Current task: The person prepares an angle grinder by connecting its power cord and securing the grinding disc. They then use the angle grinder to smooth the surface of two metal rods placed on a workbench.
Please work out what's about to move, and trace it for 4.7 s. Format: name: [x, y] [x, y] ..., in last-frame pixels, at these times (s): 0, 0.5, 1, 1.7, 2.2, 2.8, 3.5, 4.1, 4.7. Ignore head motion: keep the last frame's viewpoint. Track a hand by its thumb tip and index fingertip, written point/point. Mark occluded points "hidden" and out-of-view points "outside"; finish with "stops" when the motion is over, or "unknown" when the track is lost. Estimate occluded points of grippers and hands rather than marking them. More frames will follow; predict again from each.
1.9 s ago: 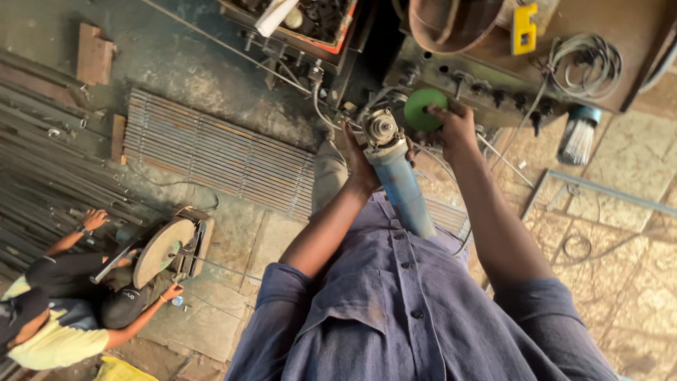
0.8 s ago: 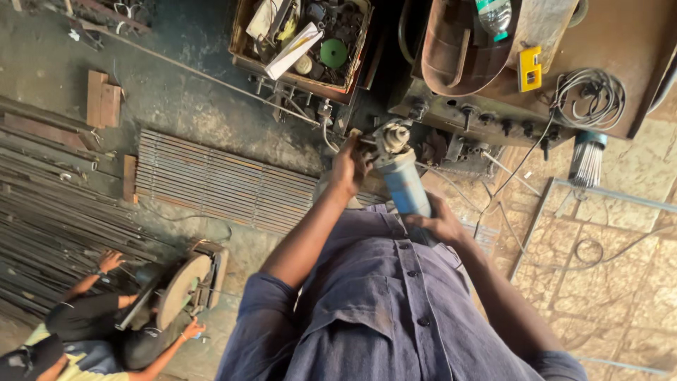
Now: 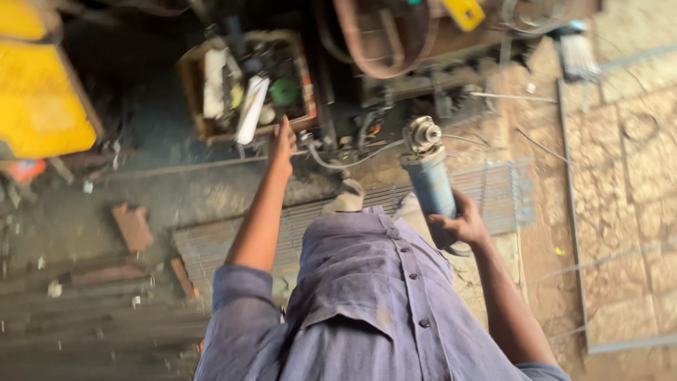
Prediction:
blue angle grinder: [432, 182] [580, 150] outside outside outside outside outside outside outside
coiled grey power cord: [534, 13] [534, 13] [534, 13] outside outside outside outside outside outside
left hand: [285, 114]/[289, 124] [443, 101]/[433, 92] outside outside outside outside [574, 0]/outside outside outside
right hand: [431, 220]/[433, 193] [543, 199]/[532, 166] outside outside outside outside outside outside outside

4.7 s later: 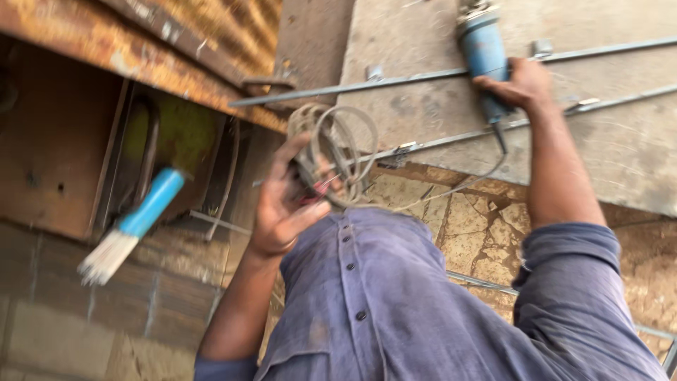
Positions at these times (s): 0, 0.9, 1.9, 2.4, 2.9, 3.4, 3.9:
blue angle grinder: [484, 53] [361, 138] stops
coiled grey power cord: [332, 153] [274, 128] [280, 137] [276, 128] [304, 128] [305, 136] [312, 151]
left hand: [322, 208]/[306, 138] [317, 188]/[289, 137] [303, 178]/[299, 171] [316, 180]/[309, 176] [322, 174]/[324, 171] [340, 187]/[332, 178] [294, 204]/[301, 200]
right hand: [478, 84]/[504, 73] [317, 185]/[328, 174] [318, 193]/[326, 187] [332, 193]/[341, 183] [355, 198]/[360, 190] [358, 174]/[361, 169] [376, 150]/[373, 151]

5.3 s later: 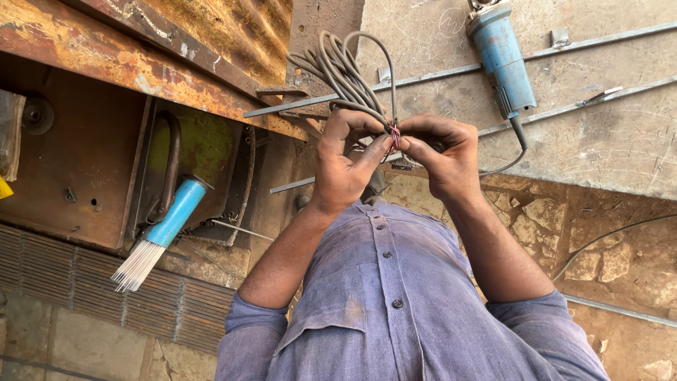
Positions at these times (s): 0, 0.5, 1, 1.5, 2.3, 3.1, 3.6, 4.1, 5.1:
coiled grey power cord: [351, 79] [350, 78] [368, 80] [385, 97] [306, 101] [306, 101] [325, 125] [316, 140] [303, 132]
left hand: [390, 137]/[378, 126] [393, 139]/[391, 128] [387, 139]/[393, 133] [380, 162]/[389, 155] [304, 152]/[314, 130] [332, 142]/[328, 134] [316, 149]/[308, 132] [309, 150]/[307, 145] [268, 146]/[273, 164]
right hand: [397, 143]/[397, 129] [403, 140]/[403, 136] [420, 126]/[434, 120] [434, 146]/[427, 110] [478, 113]/[480, 111] [329, 173]/[336, 131] [334, 161]/[334, 145] [324, 164]/[325, 150] [316, 166]/[320, 150]

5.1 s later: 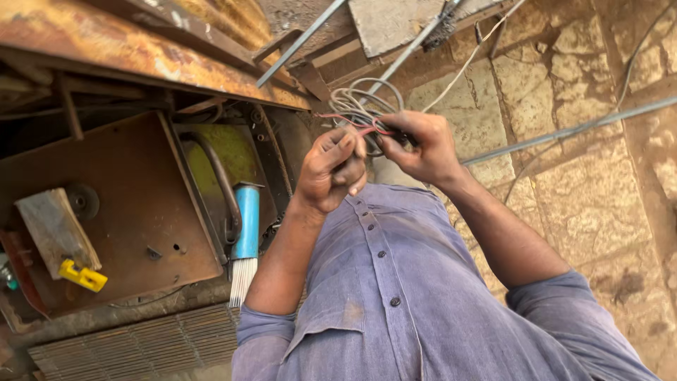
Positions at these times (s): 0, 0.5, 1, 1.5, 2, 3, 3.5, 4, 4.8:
coiled grey power cord: [365, 109] [369, 120] [385, 126] [415, 121] [403, 155] [314, 177] [394, 199] [404, 191] [410, 134]
left hand: [346, 136]/[358, 151] [378, 162]/[375, 160] [382, 183]/[397, 177] [355, 186]/[343, 143] [396, 137]/[405, 132] [285, 181]/[292, 172] [380, 212]/[395, 198] [402, 192]/[409, 182] [391, 195]/[392, 186]
right hand: [386, 138]/[382, 121] [383, 145]/[379, 130] [404, 154]/[398, 139] [443, 127]/[439, 113] [432, 139]/[425, 140] unknown

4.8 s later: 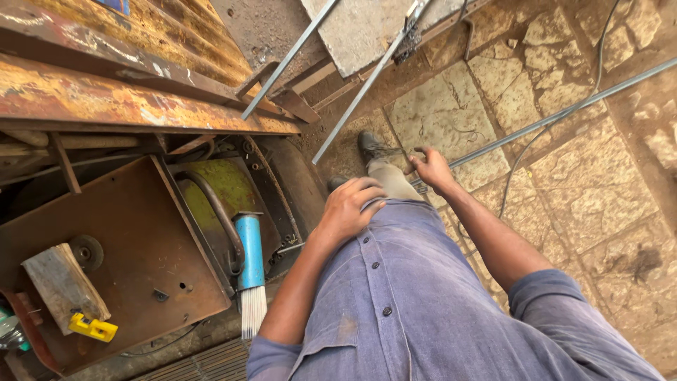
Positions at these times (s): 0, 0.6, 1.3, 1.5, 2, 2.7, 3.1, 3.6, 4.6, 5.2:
grey grinding disc: [86, 253] [86, 253] [98, 251] [100, 251] [117, 261] [281, 178] [430, 18] outside outside outside
left hand: [382, 205]/[381, 196] [295, 223]/[291, 218] [120, 248]/[118, 252] [121, 247]/[115, 251] [110, 252]/[95, 259] [271, 191]/[255, 191] [410, 18]/[393, 37] outside outside outside
right hand: [411, 157]/[414, 151] [394, 156]/[400, 163] [404, 170]/[417, 179] [419, 189]/[429, 201] [435, 64]/[437, 65] outside [458, 11]/outside [487, 42]/outside [493, 74]/[514, 33] [565, 27]/outside

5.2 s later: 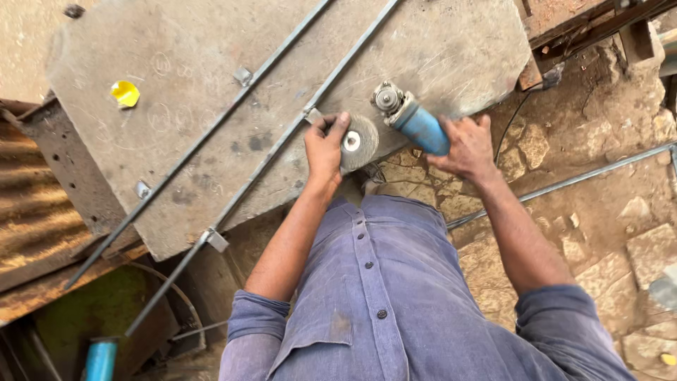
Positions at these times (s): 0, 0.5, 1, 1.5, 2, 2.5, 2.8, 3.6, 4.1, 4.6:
blue angle grinder: [415, 122] [446, 86] [453, 90] [444, 91] [449, 95] [451, 97] [447, 98] [450, 103] stops
grey grinding disc: [354, 142] [406, 70] [405, 69] [405, 69] [404, 69] [405, 72] [407, 71] [407, 76] stops
left hand: [346, 113]/[345, 113] [394, 66]/[384, 65] [397, 64]/[384, 62] [394, 65]/[383, 64] [394, 65]/[384, 66] [396, 68]/[386, 66] stops
right hand: [427, 161]/[441, 120] [449, 111]/[459, 78] [478, 81]/[484, 63] [406, 62]/[404, 56] [415, 72]/[406, 60] [413, 77]/[406, 63] [404, 80]/[417, 60] [416, 81]/[406, 66] [412, 83]/[407, 69] [406, 85]/[410, 62]

